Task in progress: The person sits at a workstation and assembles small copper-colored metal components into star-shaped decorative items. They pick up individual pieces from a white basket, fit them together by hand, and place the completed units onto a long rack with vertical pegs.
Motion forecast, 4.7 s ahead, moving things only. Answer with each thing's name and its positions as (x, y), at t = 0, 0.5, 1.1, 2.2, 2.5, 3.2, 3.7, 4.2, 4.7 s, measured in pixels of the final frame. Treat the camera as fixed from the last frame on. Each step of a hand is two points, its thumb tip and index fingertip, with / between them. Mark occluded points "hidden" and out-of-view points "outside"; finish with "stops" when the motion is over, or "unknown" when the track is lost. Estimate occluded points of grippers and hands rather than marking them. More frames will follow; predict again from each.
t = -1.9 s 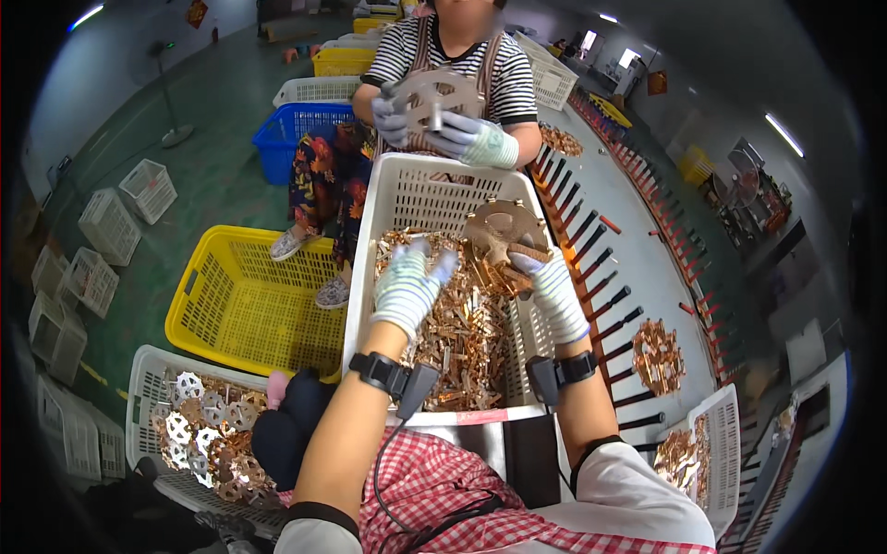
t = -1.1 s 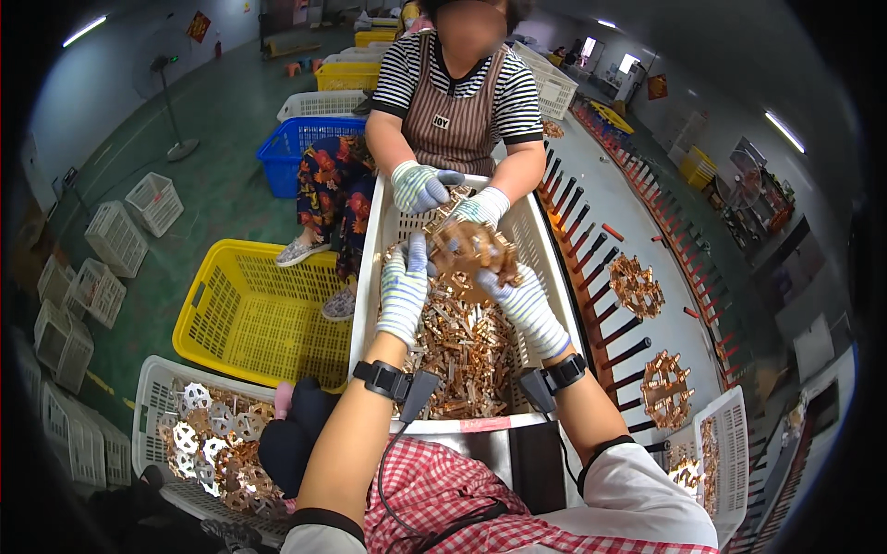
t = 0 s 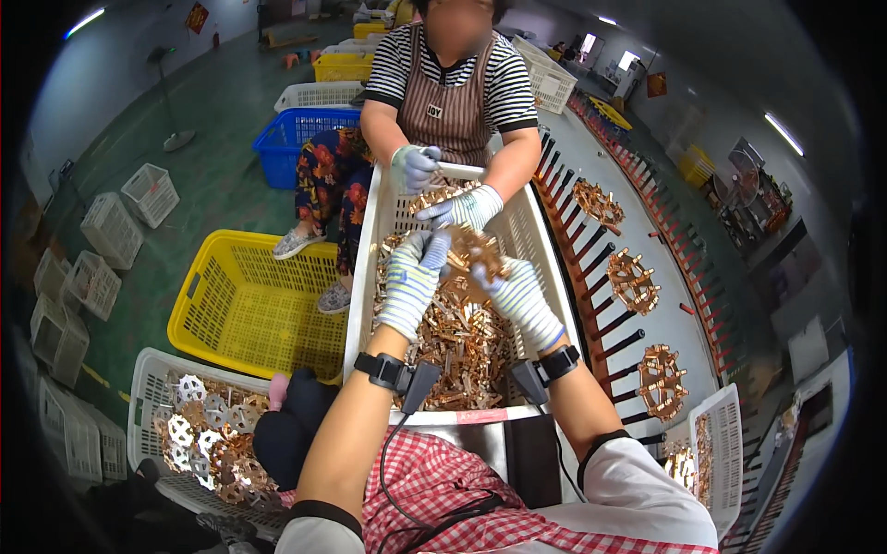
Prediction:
copper star-shaped disc: (471, 259) (487, 276) (473, 350) (259, 527) hidden hidden hidden hidden hidden
copper star-shaped disc: hidden hidden hidden outside outside (644, 513) (574, 519) (521, 469) (519, 452)
left hand: (441, 236)/(443, 249) (453, 282)/(451, 288) (468, 368)/(451, 363) (253, 542)/(243, 532) outside/(211, 548) (254, 528)/(237, 505) outside/(507, 487) (455, 463)/(467, 432) (475, 448)/(471, 437)
right hand: (474, 270)/(470, 266) (485, 296)/(484, 297) (478, 369)/(476, 346) (546, 534)/(534, 517) (593, 546)/(580, 523) (648, 537)/(642, 521) outside/(565, 536) (530, 508)/(519, 476) (524, 489)/(523, 469)

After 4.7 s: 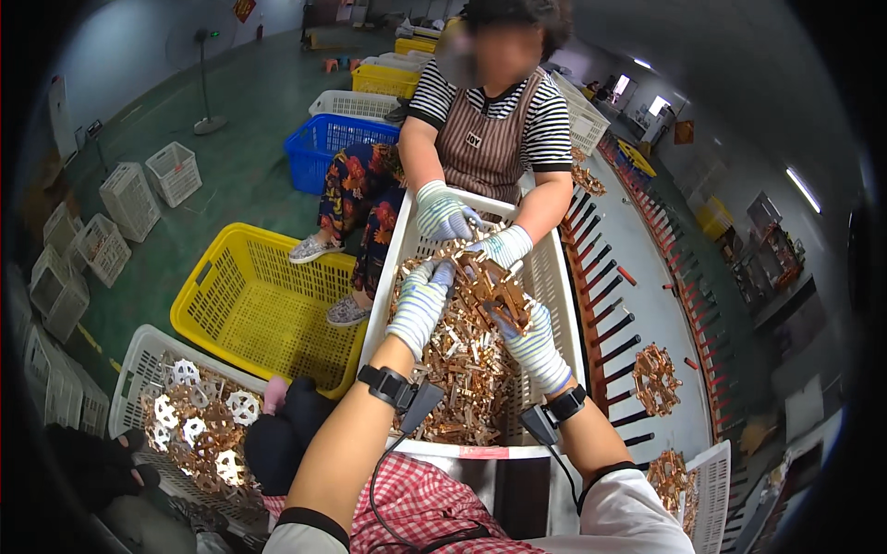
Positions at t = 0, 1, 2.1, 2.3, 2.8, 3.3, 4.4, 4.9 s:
copper star-shaped disc: (491, 288) (503, 293) (511, 289) (509, 292) (512, 299) (513, 303) (513, 261) (499, 291)
left hand: (451, 263)/(450, 268) (469, 253)/(468, 269) (472, 253)/(478, 268) (474, 254)/(477, 271) (483, 267)/(481, 283) (500, 276)/(502, 284) (485, 283)/(488, 289) (467, 268)/(461, 278)
right hand: (494, 314)/(492, 292) (509, 311)/(505, 289) (506, 312)/(507, 288) (505, 313)/(506, 284) (508, 318)/(509, 294) (505, 316)/(505, 289) (527, 297)/(513, 279) (501, 310)/(504, 290)

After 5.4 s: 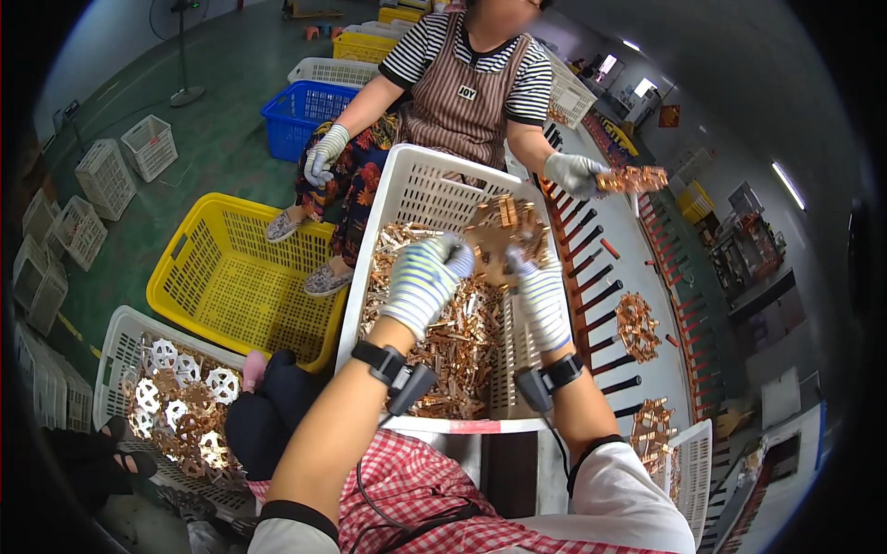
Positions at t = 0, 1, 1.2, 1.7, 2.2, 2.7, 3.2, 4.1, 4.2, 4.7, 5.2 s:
copper star-shaped disc: (504, 238) (491, 252) (480, 269) (483, 267) (486, 269) (489, 271) (487, 283) (472, 244) (448, 222) hidden hidden
copper star-shaped disc: hidden hidden hidden hidden hidden hidden hidden (673, 418) (673, 418) (650, 361) (711, 265)
left hand: (467, 250)/(455, 252) (465, 249)/(453, 248) (459, 229)/(452, 239) (471, 240)/(452, 236) (469, 250)/(451, 251) (488, 254)/(473, 252) (475, 271)/(466, 258) (440, 222)/(442, 230) (405, 226)/(414, 220) (181, 394)/(173, 383) (218, 295)/(219, 261)
right hand: (514, 248)/(517, 236) (499, 261)/(499, 247) (473, 281)/(475, 260) (474, 284)/(478, 266) (474, 285)/(474, 269) (474, 285)/(478, 265) (478, 294)/(480, 274) (647, 293)/(611, 263) (657, 334)/(623, 306) (644, 366)/(636, 359) (681, 296)/(669, 273)

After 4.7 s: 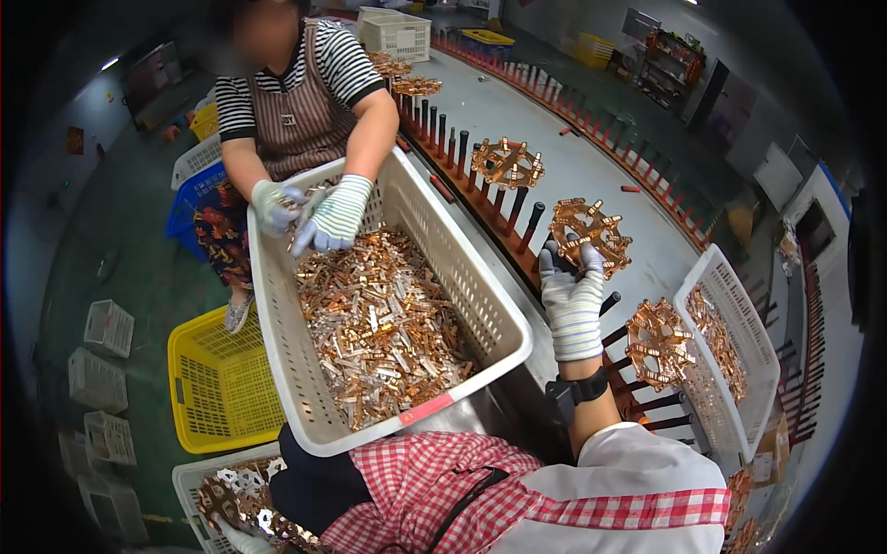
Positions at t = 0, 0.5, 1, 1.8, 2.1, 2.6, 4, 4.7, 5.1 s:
copper star-shaped disc: (589, 238) (550, 98) (315, 226) (358, 212) (312, 268) (325, 272) (354, 237) (317, 230) (331, 252)
left hand: (226, 502)/(218, 497) (170, 415)/(163, 389) (324, 238)/(318, 227) (326, 243)/(320, 257) (295, 240)/(306, 240) (314, 236)/(320, 238) (345, 256)/(337, 255) (359, 248)/(362, 247) (329, 247)/(330, 254)
right hand: (590, 244)/(581, 240) (559, 154)/(533, 138) (371, 224)/(369, 201) (405, 210)/(404, 205) (381, 256)/(373, 243) (388, 259)/(382, 250) (403, 218)/(400, 211) (378, 231)/(372, 209) (380, 251)/(380, 225)

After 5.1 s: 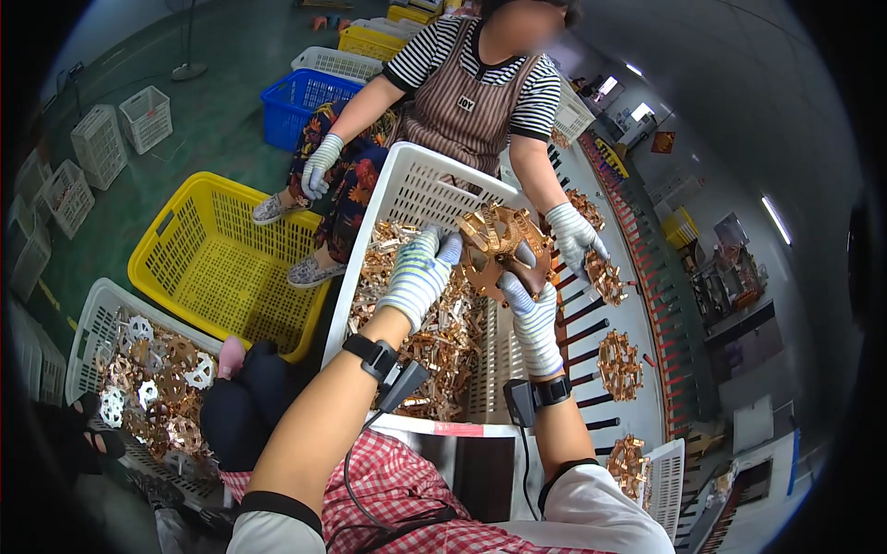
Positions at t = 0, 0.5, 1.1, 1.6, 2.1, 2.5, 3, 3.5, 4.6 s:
copper star-shaped disc: (503, 252) (533, 235) (502, 254) (489, 258) (487, 260) (501, 259) (525, 249) (493, 252) hidden
copper star-shaped disc: hidden hidden hidden hidden hidden hidden (636, 446) (636, 446) (599, 278)
left hand: (457, 236)/(446, 242) (464, 235)/(462, 246) (460, 230)/(457, 239) (442, 212)/(440, 227) (454, 214)/(453, 226) (473, 226)/(473, 238) (471, 264)/(451, 247) (448, 234)/(441, 224) (381, 307)/(369, 257)
right hand: (507, 277)/(511, 255) (534, 263)/(536, 253) (511, 273)/(515, 255) (495, 280)/(494, 273) (493, 282)/(492, 273) (510, 277)/(511, 261) (526, 263)/(524, 254) (585, 292)/(559, 270) (569, 300)/(573, 273)

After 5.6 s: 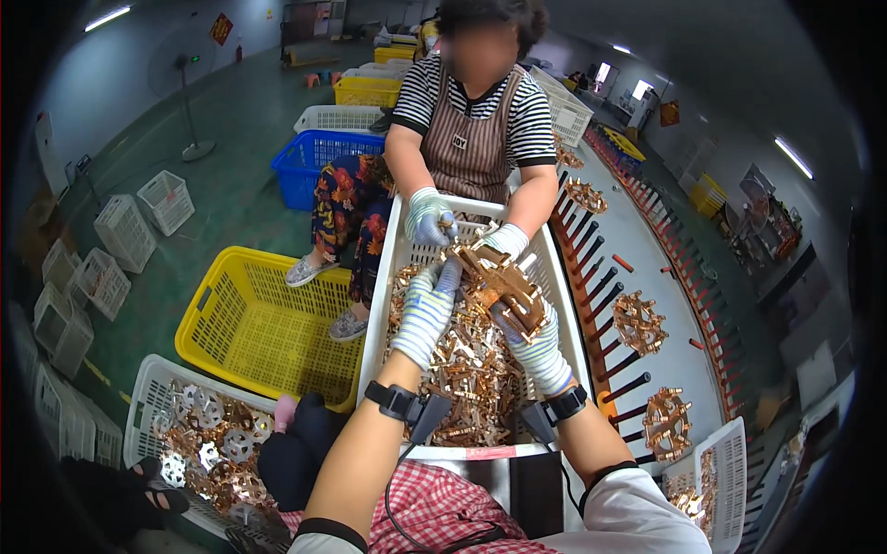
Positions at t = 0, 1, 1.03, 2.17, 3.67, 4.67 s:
copper star-shaped disc: (499, 288) (520, 275) (509, 281) (537, 264) (504, 277) (496, 289)
left hand: (454, 257)/(464, 272) (449, 260)/(456, 275) (450, 260)/(457, 276) (495, 299)/(493, 307) (467, 280)/(468, 285) (457, 267)/(453, 279)
right hand: (500, 317)/(508, 288) (518, 299)/(528, 272) (516, 302)/(524, 275) (535, 290)/(550, 265) (506, 299)/(505, 287) (502, 307)/(500, 303)

